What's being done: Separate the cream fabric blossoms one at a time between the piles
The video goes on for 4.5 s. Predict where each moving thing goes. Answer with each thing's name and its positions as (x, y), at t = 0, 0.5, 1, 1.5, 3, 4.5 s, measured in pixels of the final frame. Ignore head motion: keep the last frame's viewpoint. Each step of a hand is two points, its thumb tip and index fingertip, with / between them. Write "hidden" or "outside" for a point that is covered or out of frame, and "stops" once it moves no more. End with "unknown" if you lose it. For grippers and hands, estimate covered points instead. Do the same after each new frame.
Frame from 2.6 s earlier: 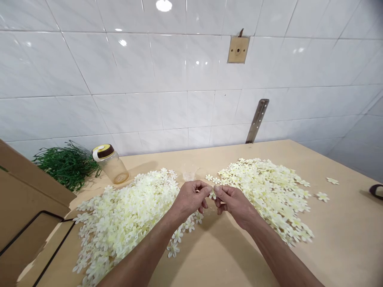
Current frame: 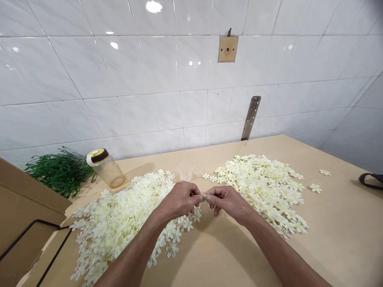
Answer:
small stack of cream fabric blossoms: (204, 197) (207, 193) (209, 189) (209, 191) (212, 190) (215, 185)
left hand: (203, 198)/(201, 204) (199, 188)/(199, 193) (200, 188)/(200, 194) (199, 187)/(199, 194) (208, 189)/(210, 190) (202, 177)/(201, 185)
right hand: (207, 198)/(205, 204) (210, 191)/(213, 201) (212, 187)/(214, 198) (211, 187)/(215, 200) (214, 184)/(213, 198) (218, 182)/(220, 192)

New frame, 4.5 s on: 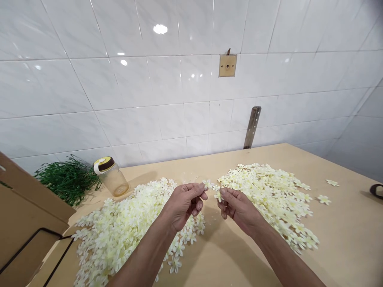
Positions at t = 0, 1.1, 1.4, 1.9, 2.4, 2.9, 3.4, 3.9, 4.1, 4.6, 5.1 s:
small stack of cream fabric blossoms: (218, 195) (213, 200) (212, 200) (212, 200) (211, 199) (214, 198) (215, 199) (213, 200) (213, 200) (215, 196) (212, 201)
left hand: (206, 186)/(205, 195) (212, 196)/(209, 205) (211, 198)/(210, 204) (202, 189)/(201, 196) (206, 194)/(206, 202) (211, 194)/(211, 203) (215, 200)/(213, 200) (213, 197)/(209, 197) (213, 197)/(209, 197) (197, 199)/(197, 202) (210, 201)/(209, 207)
right hand: (222, 191)/(224, 202) (216, 196)/(217, 209) (213, 200)/(213, 208) (213, 200)/(216, 210) (215, 199)/(217, 209) (217, 196)/(219, 208) (217, 198)/(218, 207) (215, 204)/(216, 208) (216, 204)/(216, 208) (219, 196)/(220, 203) (215, 200)/(215, 209)

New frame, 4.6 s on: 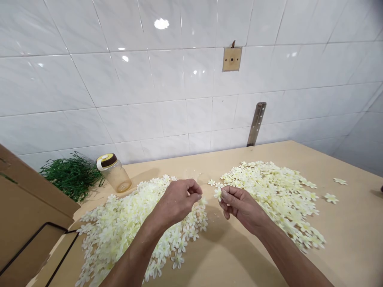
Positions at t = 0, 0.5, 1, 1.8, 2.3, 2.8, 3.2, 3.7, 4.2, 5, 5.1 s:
small stack of cream fabric blossoms: (218, 193) (215, 198) (211, 204) (215, 201) (211, 209) (215, 209) (216, 206) (219, 204) (216, 199) (217, 196) (217, 196)
left hand: (200, 196)/(200, 199) (213, 198)/(212, 204) (208, 203)/(207, 211) (210, 203)/(212, 211) (208, 210)/(207, 219) (206, 200)/(202, 211) (207, 198)/(205, 209) (220, 205)/(217, 203) (218, 200)/(212, 201) (204, 186)/(203, 190) (202, 186)/(201, 190)
right hand: (222, 194)/(223, 200) (218, 197)/(217, 206) (215, 205)/(215, 213) (216, 200)/(217, 209) (215, 211)/(212, 215) (214, 202)/(218, 214) (217, 198)/(222, 213) (218, 197)/(220, 213) (221, 199)/(219, 208) (221, 198)/(221, 206) (221, 196)/(222, 203)

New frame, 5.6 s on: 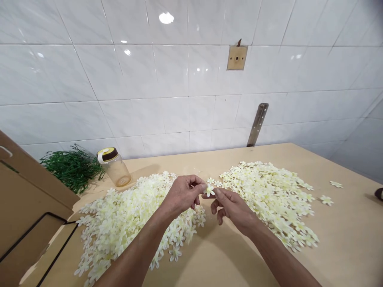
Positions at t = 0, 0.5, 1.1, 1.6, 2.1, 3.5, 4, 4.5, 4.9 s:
small stack of cream fabric blossoms: (215, 192) (215, 199) (213, 198) (213, 198) (218, 192) (215, 201) (208, 201) (200, 205) (200, 205)
cream fabric blossom: (209, 191) (191, 258) (191, 258) (191, 258) (191, 258) (191, 258) (191, 258) (191, 258) (193, 246)
cream fabric blossom: hidden hidden hidden hidden (212, 191) (171, 284) stops
left hand: (208, 187)/(207, 191) (209, 191)/(209, 196) (214, 196)/(211, 197) (216, 192)/(213, 199) (212, 188)/(207, 193) (216, 194)/(212, 198) (207, 181)/(201, 189) (197, 185)/(190, 194) (221, 212)/(218, 202)
right hand: (216, 193)/(207, 197) (215, 194)/(217, 205) (216, 195)/(218, 206) (217, 194)/(219, 205) (222, 191)/(221, 200) (216, 193)/(219, 208) (212, 197)/(215, 211) (205, 201)/(199, 209) (230, 180)/(229, 180)

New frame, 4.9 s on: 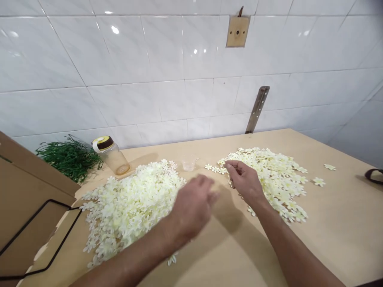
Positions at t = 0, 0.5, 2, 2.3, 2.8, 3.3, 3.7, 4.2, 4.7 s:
cream fabric blossom: (191, 224) (193, 213) hidden hidden hidden hidden hidden hidden hidden
small stack of cream fabric blossoms: (208, 167) (208, 167) (211, 184) (211, 187) (211, 193) (208, 191) (207, 193) (210, 189) (213, 190)
left hand: (217, 194)/(214, 185) (190, 207)/(191, 199) (213, 178)/(213, 190) (212, 180)/(212, 192) (210, 188)/(207, 200) (206, 185)/(207, 194) (205, 186)/(202, 197) (209, 180)/(207, 192) (212, 181)/(210, 195)
right hand: (227, 165)/(226, 165) (226, 168)/(224, 166) (213, 186)/(207, 179) (212, 187)/(207, 180) (214, 192)/(217, 201) (211, 193)/(204, 182) (209, 192)/(216, 202) (211, 193)/(211, 178) (215, 191)/(223, 202)

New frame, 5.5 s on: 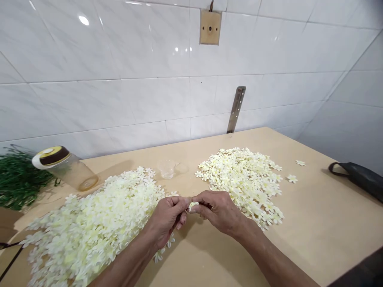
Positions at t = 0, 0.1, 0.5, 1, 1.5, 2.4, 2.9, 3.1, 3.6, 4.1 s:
small stack of cream fabric blossoms: (193, 206) (190, 203) (187, 199) (192, 202) (189, 200) (194, 198) (196, 193) (199, 190) (196, 192) (191, 194)
left hand: (192, 196)/(188, 212) (189, 194)/(187, 210) (186, 194)/(188, 204) (190, 197)/(189, 209) (187, 194)/(187, 206) (183, 193)/(186, 200) (187, 213)/(192, 218) (194, 241)/(199, 243) (178, 207)/(181, 211) (191, 197)/(190, 202)
right hand: (194, 207)/(191, 206) (193, 204)/(196, 210) (195, 201)/(188, 196) (192, 205)/(195, 209) (191, 206)/(186, 194) (195, 199)/(191, 199) (198, 194)/(197, 201) (197, 194)/(196, 188) (194, 195)/(195, 190) (194, 197)/(193, 190)

